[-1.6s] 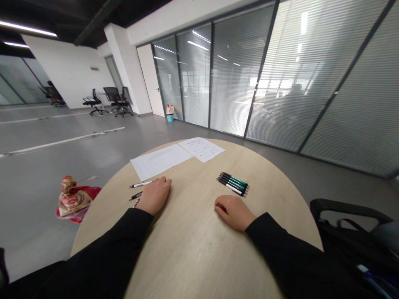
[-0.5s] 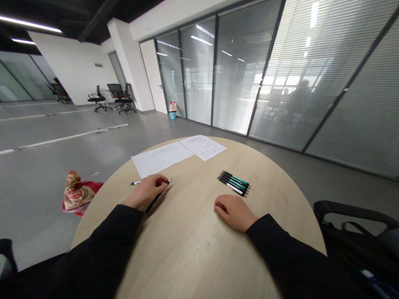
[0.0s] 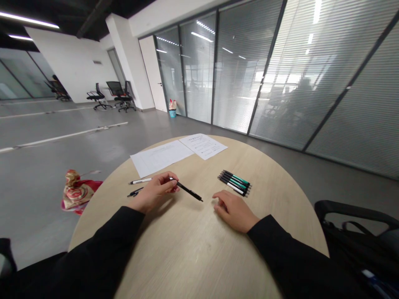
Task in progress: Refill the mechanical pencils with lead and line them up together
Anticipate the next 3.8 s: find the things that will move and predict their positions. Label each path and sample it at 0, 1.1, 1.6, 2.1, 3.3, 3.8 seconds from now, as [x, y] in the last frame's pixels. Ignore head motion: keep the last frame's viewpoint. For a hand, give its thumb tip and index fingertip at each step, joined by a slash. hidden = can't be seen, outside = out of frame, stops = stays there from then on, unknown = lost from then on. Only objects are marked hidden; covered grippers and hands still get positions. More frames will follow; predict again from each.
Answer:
black mechanical pencil: [186, 189] [204, 191] [203, 189] stops
left hand: [179, 183]/[177, 182] [191, 192]/[189, 193] [190, 191]/[187, 193] stops
right hand: [217, 207]/[213, 201] [217, 193]/[212, 192] [221, 189]/[215, 188] [222, 186]/[219, 185] [224, 185]/[221, 187] [224, 184]/[223, 190]

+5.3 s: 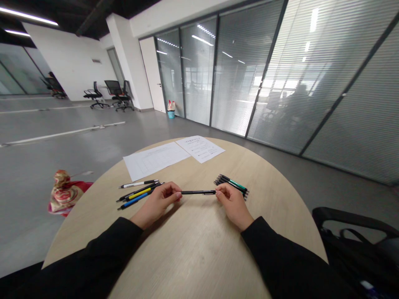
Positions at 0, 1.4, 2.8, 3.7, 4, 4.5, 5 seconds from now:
right hand: [217, 192]/[216, 192] [219, 191]/[218, 196] [218, 194]/[215, 196] [218, 193]/[216, 195] [218, 193]/[216, 196] [218, 193]/[218, 201] [218, 192]/[221, 202]

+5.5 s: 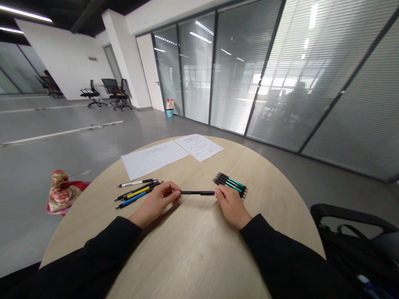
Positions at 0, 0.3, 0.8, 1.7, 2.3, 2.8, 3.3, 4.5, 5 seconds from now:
right hand: [217, 190]/[221, 201] [216, 191]/[218, 200] [210, 198]/[209, 201] [210, 199]/[209, 202] [211, 199]/[209, 201] [211, 200]/[209, 201] [216, 197]/[208, 195] [217, 192]/[212, 194] [217, 193]/[211, 195]

